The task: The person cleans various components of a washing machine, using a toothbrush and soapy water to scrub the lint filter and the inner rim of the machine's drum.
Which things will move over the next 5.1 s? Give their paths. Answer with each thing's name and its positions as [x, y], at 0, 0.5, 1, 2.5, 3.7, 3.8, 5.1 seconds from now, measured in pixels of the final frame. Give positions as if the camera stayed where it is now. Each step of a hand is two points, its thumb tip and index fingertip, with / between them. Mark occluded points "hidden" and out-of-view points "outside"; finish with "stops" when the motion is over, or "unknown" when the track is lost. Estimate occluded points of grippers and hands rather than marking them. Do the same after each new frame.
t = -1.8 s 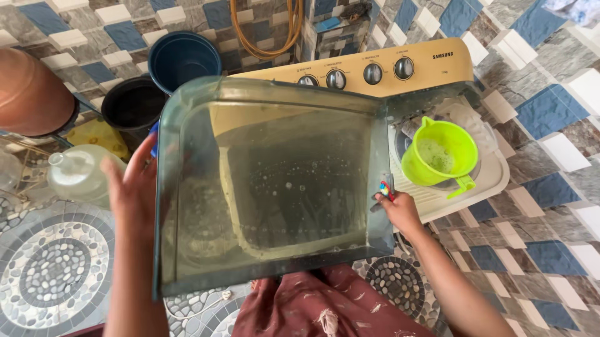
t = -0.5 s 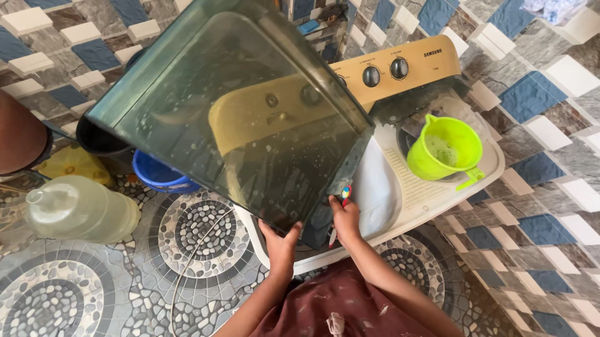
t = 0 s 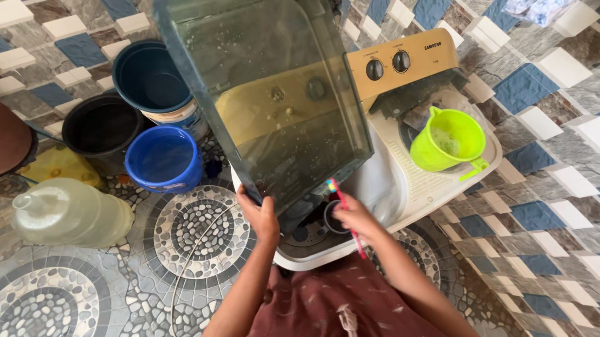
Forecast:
translucent dark washer lid: [267, 98] [269, 89] [295, 80] [317, 81] [301, 87] [300, 88] [319, 92]
red toothbrush: [347, 215] [385, 170] [330, 190] [356, 174] [379, 163] [380, 162] [307, 224]
left hand: [268, 198]/[245, 181] [268, 198]/[233, 178] [275, 195]/[240, 172] [271, 193]/[241, 165] [262, 203]/[231, 173] [265, 203]/[233, 173] [276, 198]/[248, 166]
right hand: [335, 213]/[334, 201] [380, 173]/[371, 149] [333, 189]/[319, 183] [355, 183]/[340, 174] [386, 171]/[374, 156] [386, 170]/[376, 154] [326, 228]/[305, 225]

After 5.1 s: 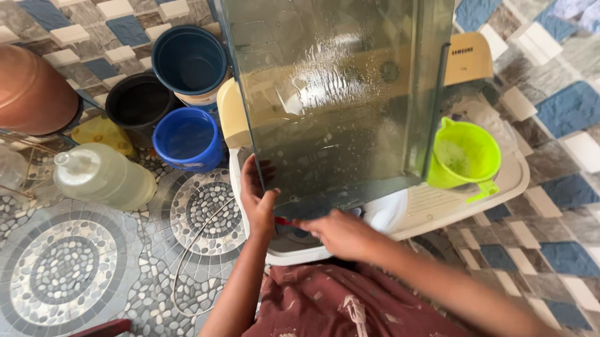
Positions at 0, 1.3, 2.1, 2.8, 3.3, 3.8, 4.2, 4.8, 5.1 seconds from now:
translucent dark washer lid: [337, 94] [314, 115] [328, 144] [336, 154] [320, 128] [425, 158] [442, 209] [421, 200] [451, 211]
red toothbrush: [302, 225] [363, 157] [424, 172] [549, 185] [509, 186] outside outside [539, 176] [547, 176]
lime green plastic mug: [462, 155] [462, 155] [462, 155] [462, 155] [468, 170] outside outside [484, 166] [490, 163]
left hand: [275, 192]/[254, 156] [251, 183]/[223, 157] [244, 201]/[239, 162] [255, 200]/[256, 162] [243, 171]/[232, 131] [351, 143]/[347, 121] [398, 164]/[395, 156] [373, 153]/[368, 143] [317, 157]/[324, 162]
right hand: [320, 232]/[300, 225] [365, 160]/[366, 161] [422, 175]/[427, 177] [524, 190]/[525, 189] [498, 193]/[496, 196] outside outside [523, 181]/[516, 186] [528, 182]/[526, 183]

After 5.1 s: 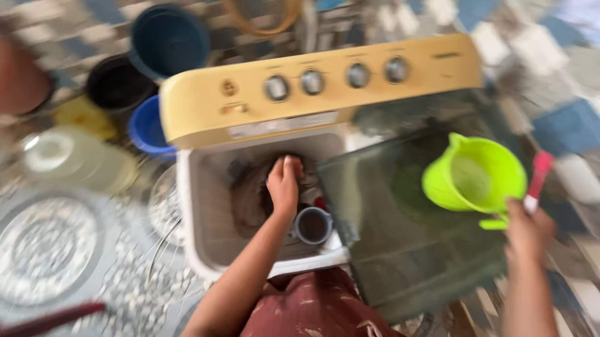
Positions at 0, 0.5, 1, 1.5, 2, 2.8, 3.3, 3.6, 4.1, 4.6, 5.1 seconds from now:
red toothbrush: [532, 197] [303, 208] [242, 218] [241, 223] [239, 216] [239, 220] [237, 214] stops
lime green plastic mug: [474, 176] [426, 183] stops
brown cloth: [258, 192] [258, 192] [265, 182] [258, 202] [259, 200] [255, 202] [254, 202] [254, 201] [254, 205] hidden hidden
left hand: [286, 158]/[295, 163] [248, 198]/[271, 199] [241, 204]/[248, 204] [238, 209]/[246, 206] [235, 203]/[245, 200] [234, 205]/[244, 202] [232, 200]/[242, 197] stops
right hand: [511, 201]/[510, 202] [307, 220]/[298, 212] [258, 182]/[256, 184] [250, 163]/[250, 166] [252, 163]/[252, 166] [247, 162]/[247, 164] unknown

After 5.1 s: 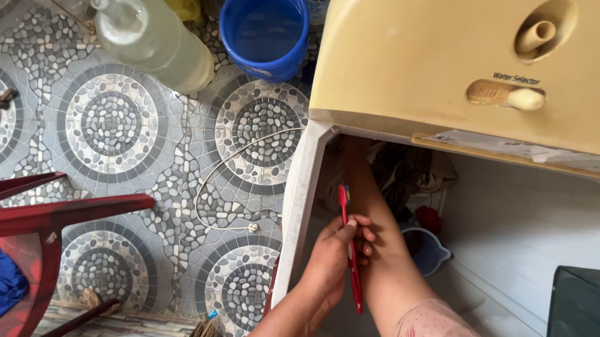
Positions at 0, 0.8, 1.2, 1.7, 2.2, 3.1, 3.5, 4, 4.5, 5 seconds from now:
red toothbrush: [351, 248] [356, 257] [359, 258] [361, 254] [360, 256] [361, 257] [374, 281] [366, 258] [376, 259] [383, 279]
left hand: [352, 222]/[367, 225] [364, 235]/[377, 239] [366, 235]/[380, 242] [366, 231]/[382, 238] [365, 238]/[381, 243] [362, 236]/[361, 224] [377, 265]/[373, 239] [377, 260]/[369, 233] [388, 266]/[378, 240] [393, 281]/[387, 250]

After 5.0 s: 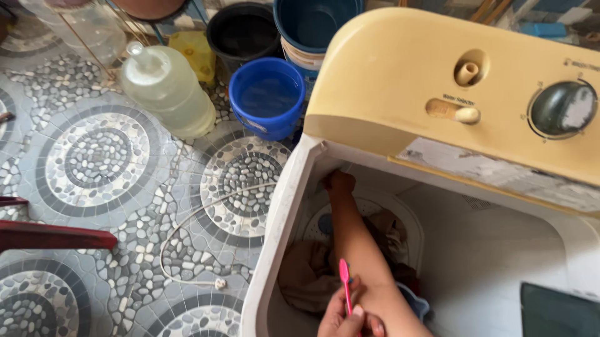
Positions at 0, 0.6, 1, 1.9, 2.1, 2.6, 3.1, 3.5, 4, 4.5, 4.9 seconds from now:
red toothbrush: [350, 309] [360, 313] [361, 317] [357, 312] [359, 312] [359, 315] [351, 323] [350, 320] [345, 324] [350, 316] [336, 288]
gray slotted lint filter: hidden hidden hidden hidden hidden hidden hidden hidden hidden [334, 198] [353, 208]
left hand: [359, 310]/[356, 281] [369, 317]/[366, 290] [370, 321]/[367, 293] [366, 314]/[365, 286] [368, 315]/[366, 288] [368, 319]/[367, 292] [364, 326]/[358, 296] [362, 325]/[358, 293] [357, 328]/[354, 296] [355, 313]/[354, 289] [335, 261]/[347, 262]
right hand: [328, 172]/[329, 176] [333, 176]/[331, 174] [333, 175]/[331, 174] [330, 175]/[329, 174] [331, 174]/[329, 173] [333, 172]/[332, 171] [328, 178]/[327, 185] [326, 178]/[329, 186] [328, 182]/[331, 187] [346, 203]/[348, 201] [361, 193]/[360, 197]

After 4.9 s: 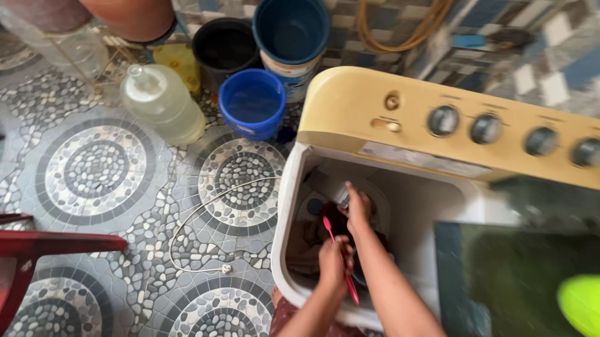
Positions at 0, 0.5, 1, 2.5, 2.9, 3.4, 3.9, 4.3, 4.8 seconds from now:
red toothbrush: [341, 259] [388, 287] [464, 331] outside outside outside outside outside outside
gray slotted lint filter: [344, 199] [371, 222] [485, 257] [521, 299] [504, 289] [508, 297] [509, 297] [495, 291] [545, 308]
left hand: [338, 239]/[347, 239] [337, 213]/[375, 203] [480, 234]/[515, 253] [524, 265]/[553, 292] [511, 260]/[536, 287] [520, 266]/[535, 290] [521, 269]/[533, 291] [503, 258]/[519, 281] [537, 269]/[546, 300]
right hand: [349, 187]/[348, 190] [419, 258]/[404, 246] [492, 324]/[485, 296] outside/[578, 335] outside outside/[596, 334] outside outside/[576, 332] outside

